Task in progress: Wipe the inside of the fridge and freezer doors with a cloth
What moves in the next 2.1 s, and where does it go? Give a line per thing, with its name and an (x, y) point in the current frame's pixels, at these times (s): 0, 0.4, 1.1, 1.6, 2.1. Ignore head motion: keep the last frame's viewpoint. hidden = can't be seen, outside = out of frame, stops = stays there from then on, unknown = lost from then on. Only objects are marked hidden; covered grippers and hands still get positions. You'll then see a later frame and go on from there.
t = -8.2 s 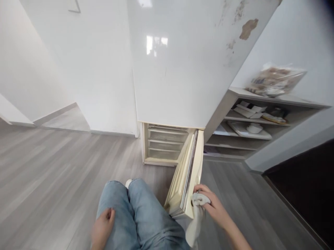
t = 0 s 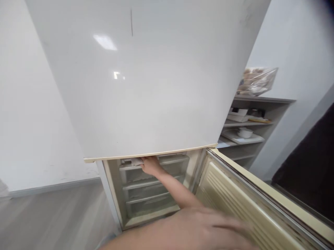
small freezer door with cream ribbed lining: (256, 212) (247, 202) (271, 215) (273, 199) (258, 192)

